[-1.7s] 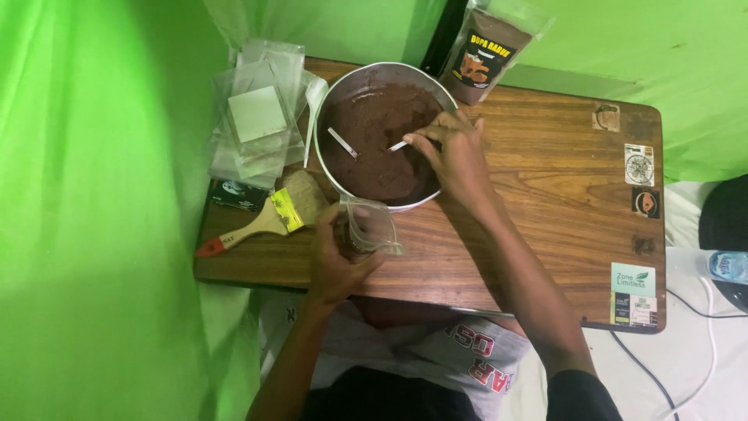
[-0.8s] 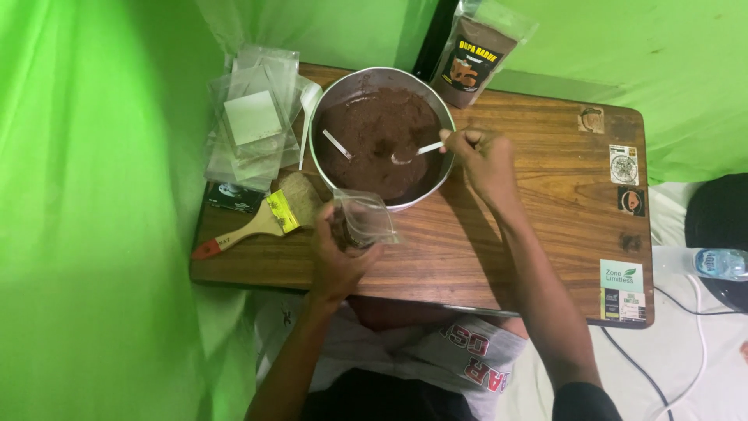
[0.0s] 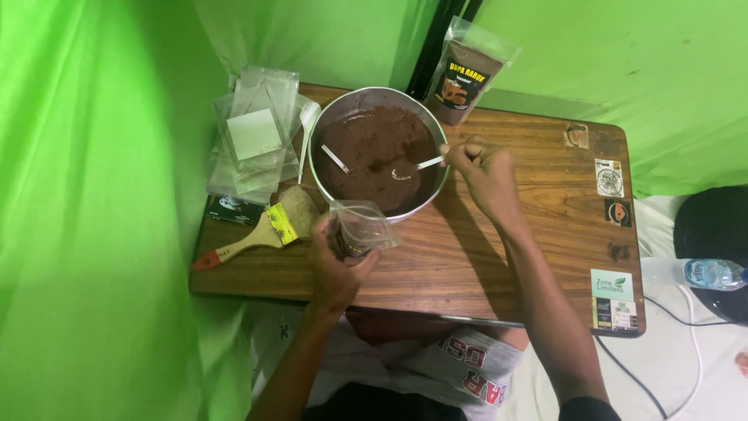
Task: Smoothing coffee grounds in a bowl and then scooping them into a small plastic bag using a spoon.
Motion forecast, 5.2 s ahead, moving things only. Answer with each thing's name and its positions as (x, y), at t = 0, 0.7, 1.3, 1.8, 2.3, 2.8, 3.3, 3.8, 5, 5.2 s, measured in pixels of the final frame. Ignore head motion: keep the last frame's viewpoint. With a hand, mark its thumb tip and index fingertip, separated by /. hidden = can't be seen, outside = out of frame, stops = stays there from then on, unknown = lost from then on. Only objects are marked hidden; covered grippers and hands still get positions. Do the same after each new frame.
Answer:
white plastic spoon: (422, 166) (421, 173) (390, 217) (384, 236) (433, 145) (432, 149) (427, 149) (428, 152) (426, 162) (424, 166)
small open clear plastic pouch: (359, 232) (365, 225) (363, 230) (365, 236) (349, 235) (349, 247) (381, 262) (354, 244) stops
left hand: (386, 247)/(342, 213) (382, 245)/(342, 212) (403, 251)/(338, 204) (411, 239)/(334, 193) (382, 247)/(335, 207) (378, 252)/(337, 217) (412, 275)/(385, 229) (384, 255)/(347, 217) (381, 254)/(338, 216) (381, 252)/(337, 210)
right hand: (453, 154)/(447, 170) (453, 154)/(454, 176) (415, 208)/(419, 209) (399, 229)/(410, 234) (461, 137)/(466, 151) (457, 143)/(456, 156) (451, 145)/(450, 156) (451, 146)/(453, 156) (451, 154)/(448, 163) (451, 160)/(446, 168)

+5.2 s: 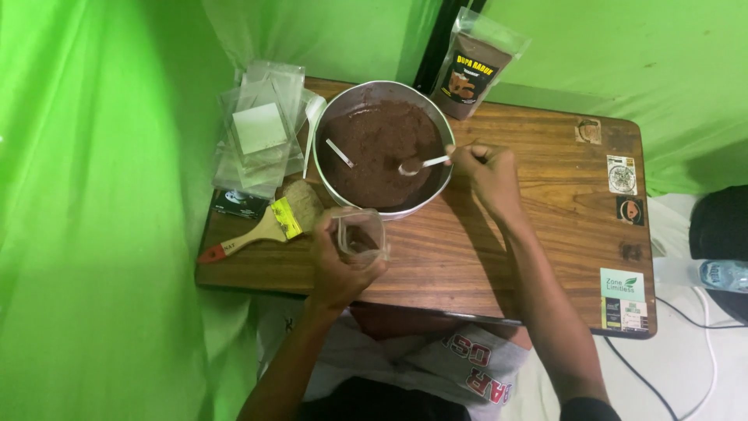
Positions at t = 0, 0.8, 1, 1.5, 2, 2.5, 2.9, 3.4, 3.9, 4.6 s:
white plastic spoon: (428, 163) (412, 194) (396, 213) (434, 151) (422, 160) (420, 159) (420, 160) (415, 162) (418, 157) (420, 156)
small open clear plastic pouch: (360, 236) (374, 227) (374, 226) (365, 230) (370, 235) (372, 228) (359, 228) (367, 224) (367, 226) (362, 229)
left hand: (384, 249)/(340, 207) (400, 244)/(362, 202) (400, 243)/(361, 201) (397, 250)/(352, 206) (402, 254)/(359, 208) (402, 251)/(361, 204) (398, 250)/(349, 204) stops
right hand: (456, 156)/(450, 165) (442, 175)/(446, 183) (422, 206)/(426, 205) (463, 144)/(463, 161) (442, 153)/(444, 160) (441, 153)/(442, 159) (442, 153)/(444, 159) (434, 158)/(442, 162) stops

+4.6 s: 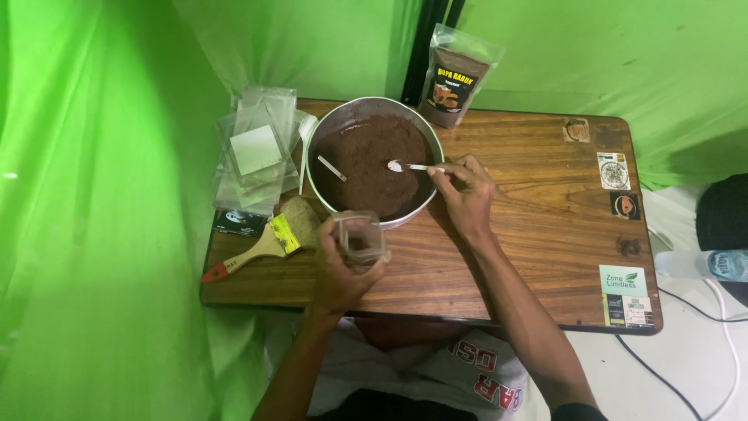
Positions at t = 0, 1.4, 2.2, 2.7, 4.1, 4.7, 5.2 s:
white plastic spoon: (415, 167) (413, 170) (416, 168) (416, 172) (420, 170) (419, 177) (423, 187)
right hand: (431, 170)/(433, 170) (431, 166)/(430, 171) (438, 164)/(436, 171) (436, 169)/(436, 174) (444, 166)/(441, 171) (447, 173)/(445, 177) (456, 170)/(453, 178)

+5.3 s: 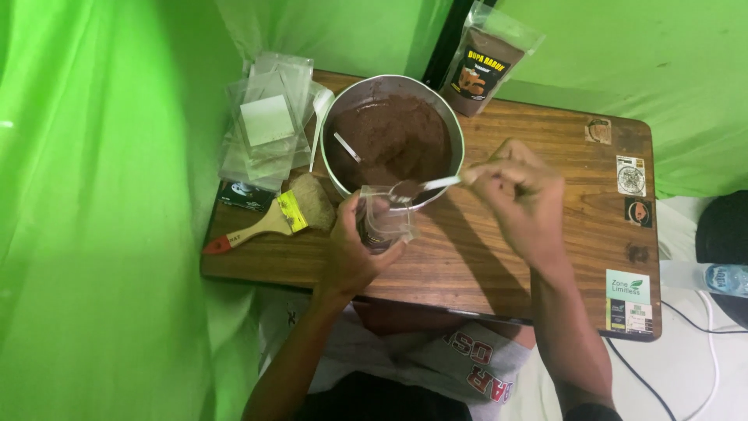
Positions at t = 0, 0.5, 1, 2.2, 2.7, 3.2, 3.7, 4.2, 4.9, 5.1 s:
white plastic spoon: (428, 186) (450, 144) (436, 147) (435, 146) (436, 147) (440, 146) (435, 154) (431, 163) (434, 160) (436, 156)
small open clear plastic pouch: (385, 218) (380, 217) (381, 219) (381, 218) (376, 218) (376, 223) (381, 228) (368, 226) stops
left hand: (407, 241)/(369, 193) (404, 239)/(366, 194) (409, 243)/(369, 193) (406, 244)/(369, 198) (404, 243)/(366, 196) (401, 249)/(365, 201) (403, 260)/(365, 206) (401, 253)/(360, 205) stops
right hand: (471, 175)/(467, 176) (486, 140)/(483, 148) (459, 147)/(456, 151) (459, 147)/(457, 151) (459, 146)/(456, 151) (452, 146)/(456, 149) (463, 153)/(458, 159) (456, 162)/(453, 166) (459, 157)/(456, 161) (465, 155)/(463, 158)

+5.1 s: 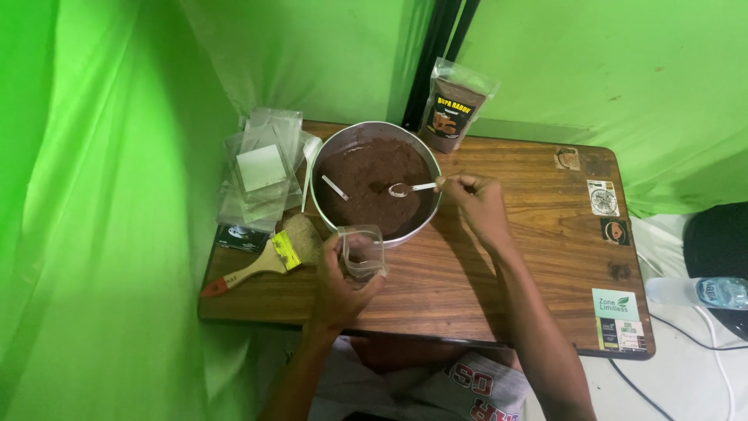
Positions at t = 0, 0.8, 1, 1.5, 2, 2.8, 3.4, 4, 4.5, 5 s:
white plastic spoon: (416, 188) (419, 182) (419, 185) (383, 242) (414, 186) (407, 188) (411, 192) (414, 189) (393, 228) (417, 182)
right hand: (442, 186)/(440, 188) (446, 181)/(445, 185) (446, 181)/(442, 188) (412, 239)/(407, 236) (435, 181)/(437, 186) (428, 185)/(426, 189) (433, 190)/(433, 194) (440, 184)/(439, 191) (432, 222)/(429, 225) (437, 184)/(435, 186)

